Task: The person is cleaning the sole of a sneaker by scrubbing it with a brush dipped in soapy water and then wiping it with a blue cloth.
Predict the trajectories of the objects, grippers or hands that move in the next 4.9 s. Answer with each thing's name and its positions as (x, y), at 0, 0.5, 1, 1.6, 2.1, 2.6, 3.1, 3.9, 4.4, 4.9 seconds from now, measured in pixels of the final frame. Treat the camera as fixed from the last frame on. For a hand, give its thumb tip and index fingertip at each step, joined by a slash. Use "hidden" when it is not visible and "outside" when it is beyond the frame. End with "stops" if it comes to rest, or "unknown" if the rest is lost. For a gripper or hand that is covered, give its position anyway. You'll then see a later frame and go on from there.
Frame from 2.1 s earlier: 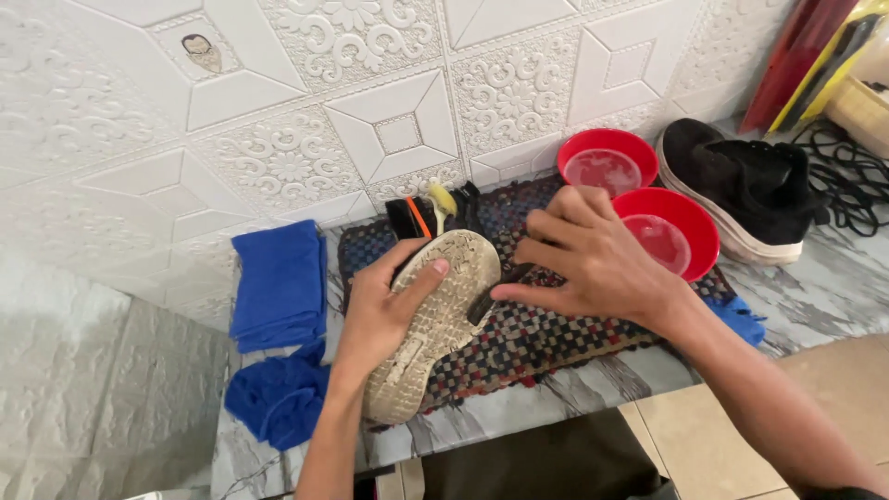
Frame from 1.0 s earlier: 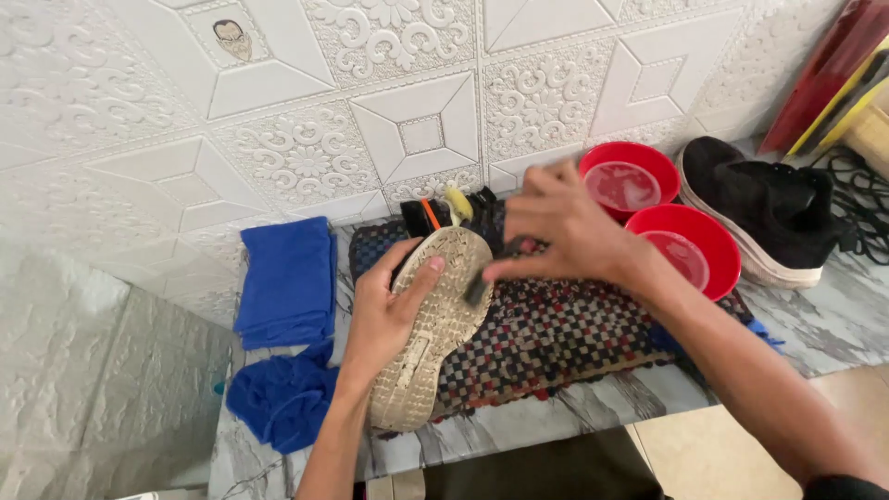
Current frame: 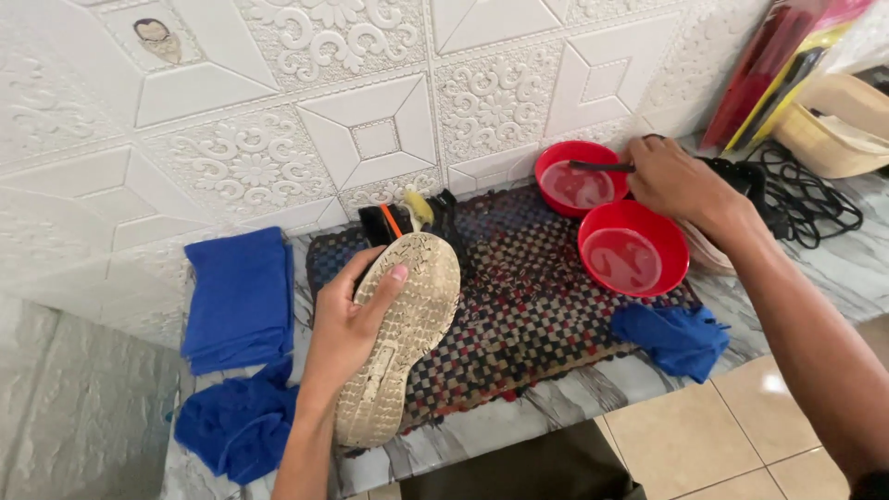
small black scrubbing brush: (617, 168) (642, 181) (677, 252) (574, 251) (467, 268) (455, 277) (451, 273) (456, 252) (601, 158) (646, 183)
left hand: (404, 275)/(390, 242) (405, 271)/(395, 240) (400, 273)/(390, 246) (411, 273)/(405, 243) (406, 267)/(406, 248) (397, 263)/(399, 245) (383, 262)/(386, 247) (383, 263)/(385, 249) (386, 281)/(387, 251) (380, 282)/(387, 250)
right hand: (637, 173)/(629, 166) (664, 186)/(658, 177) (696, 262)/(690, 246) (592, 254)/(576, 240) (444, 291)/(466, 266) (424, 301)/(461, 275) (422, 298)/(455, 273) (426, 270)/(459, 248) (617, 161)/(611, 153) (668, 193)/(661, 176)

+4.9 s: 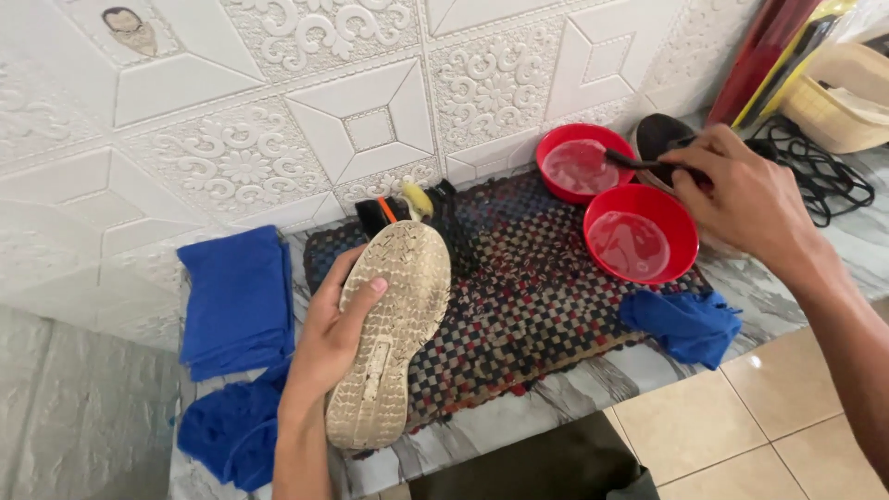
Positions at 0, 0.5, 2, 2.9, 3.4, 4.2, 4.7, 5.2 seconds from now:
small black scrubbing brush: (653, 165) (690, 218) (443, 287) (437, 293) (441, 255) (445, 311) (447, 322) (598, 161)
left hand: (381, 279)/(386, 245) (370, 267)/(369, 239) (381, 269)/(373, 237) (377, 269)/(367, 238) stops
right hand: (676, 175)/(668, 158) (712, 236)/(705, 208) (416, 328)/(440, 308) (412, 328)/(441, 309) (420, 279)/(449, 261) (422, 337)/(438, 317) (419, 348)/(437, 330) (618, 160)/(603, 159)

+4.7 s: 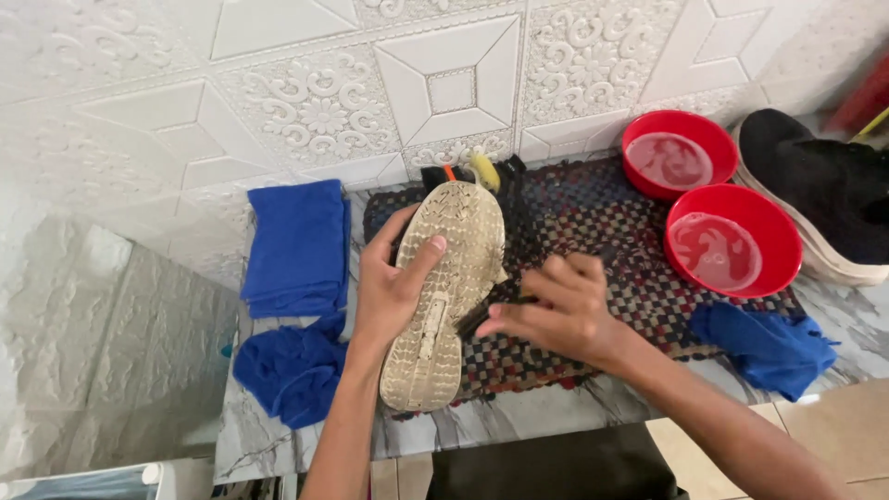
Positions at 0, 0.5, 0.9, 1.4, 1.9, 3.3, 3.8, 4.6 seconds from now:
small black scrubbing brush: (508, 303) (695, 152) (740, 140) (760, 253) (660, 255) (560, 245) (547, 252) (528, 264)
right hand: (476, 325)/(497, 309) (721, 153)/(701, 151) (762, 145)/(751, 132) (780, 263)/(776, 239) (640, 283)/(638, 258) (522, 237)/(568, 255) (520, 256)/(544, 263) (509, 270)/(524, 261)

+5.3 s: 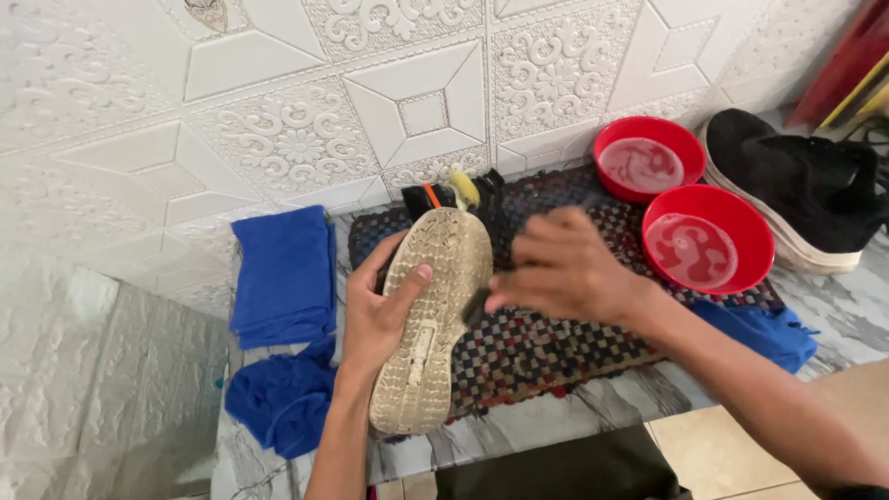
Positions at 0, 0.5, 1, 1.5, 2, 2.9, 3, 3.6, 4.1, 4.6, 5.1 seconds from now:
small black scrubbing brush: (507, 276) (524, 234) (533, 219) (538, 229) (525, 249) (713, 163) (731, 194) (763, 225) (531, 279) (521, 252) (518, 263)
left hand: (427, 265)/(422, 232) (424, 266)/(418, 233) (425, 266)/(416, 231) (418, 266)/(412, 235) (420, 264)/(409, 229) (417, 267)/(405, 232) (418, 268)/(404, 232) (416, 272)/(408, 241) (425, 267)/(417, 234) (418, 264)/(410, 230) (403, 259)/(399, 229)
right hand: (486, 301)/(502, 289) (493, 252)/(521, 248) (501, 240)/(517, 231) (518, 237)/(531, 228) (504, 254)/(519, 246) (730, 172)/(728, 151) (752, 205)/(755, 190) (785, 245)/(786, 221) (508, 294)/(521, 298) (499, 271)/(525, 275) (488, 273)/(517, 271)

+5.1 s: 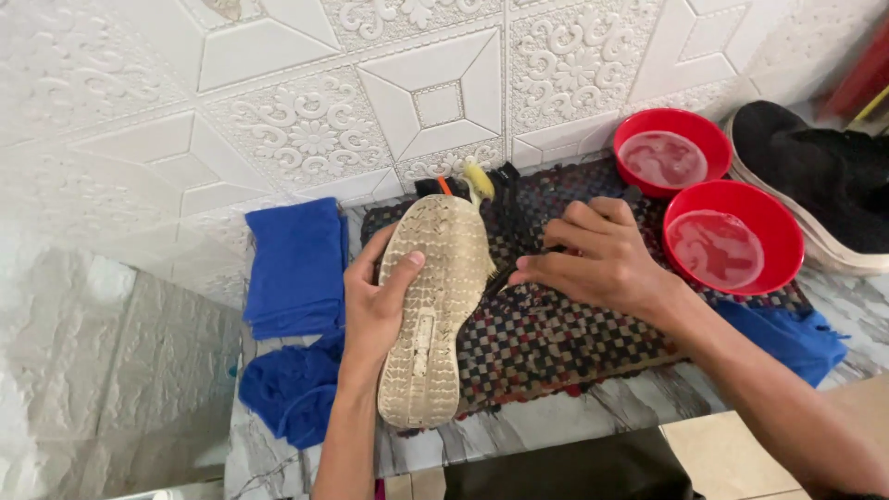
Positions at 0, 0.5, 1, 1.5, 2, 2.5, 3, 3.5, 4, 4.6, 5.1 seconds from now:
small black scrubbing brush: (538, 258) (508, 298) (515, 270) (510, 335) (505, 340) (487, 316) (523, 308) (570, 293) (578, 277) (631, 222) (698, 148)
right hand: (506, 268)/(536, 267) (479, 336)/(497, 325) (499, 285)/(506, 280) (499, 345)/(502, 332) (497, 349)/(494, 338) (473, 332)/(479, 326) (508, 326)/(517, 327) (545, 294)/(555, 289) (555, 276)/(570, 276) (605, 225)/(626, 210) (694, 157)/(670, 138)

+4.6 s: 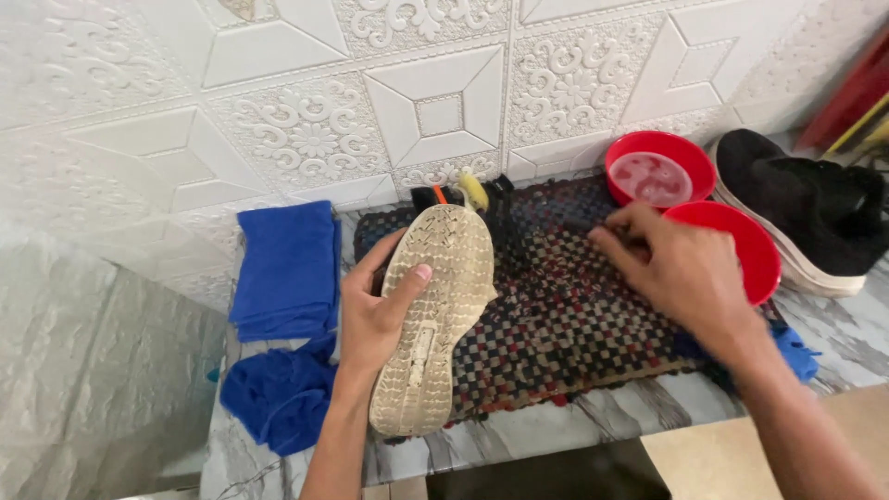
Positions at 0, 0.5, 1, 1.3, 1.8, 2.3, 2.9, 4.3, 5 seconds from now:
black sneaker with a dirty cream sole: (429, 318) (431, 319) (429, 317) (435, 317) (430, 318) (433, 320) (438, 319) (435, 326) (411, 317)
small black scrubbing brush: (620, 237) (683, 170) (734, 254) (720, 226) (525, 300) (542, 290) (529, 305) (583, 235) (678, 160)
left hand: (426, 268)/(415, 226) (425, 269)/(414, 229) (422, 270)/(412, 233) (429, 269)/(420, 230) (427, 270)/(413, 233) (435, 268)/(421, 230) (438, 273)/(421, 233) (433, 283)/(419, 242) (380, 283)/(383, 243)
right hand: (595, 239)/(615, 225) (678, 179)/(657, 160) (753, 270)/(740, 239) (761, 250)/(736, 217) (532, 317)/(500, 302) (549, 300)/(538, 299) (524, 313)/(509, 304) (568, 238)/(560, 225) (696, 167)/(678, 148)

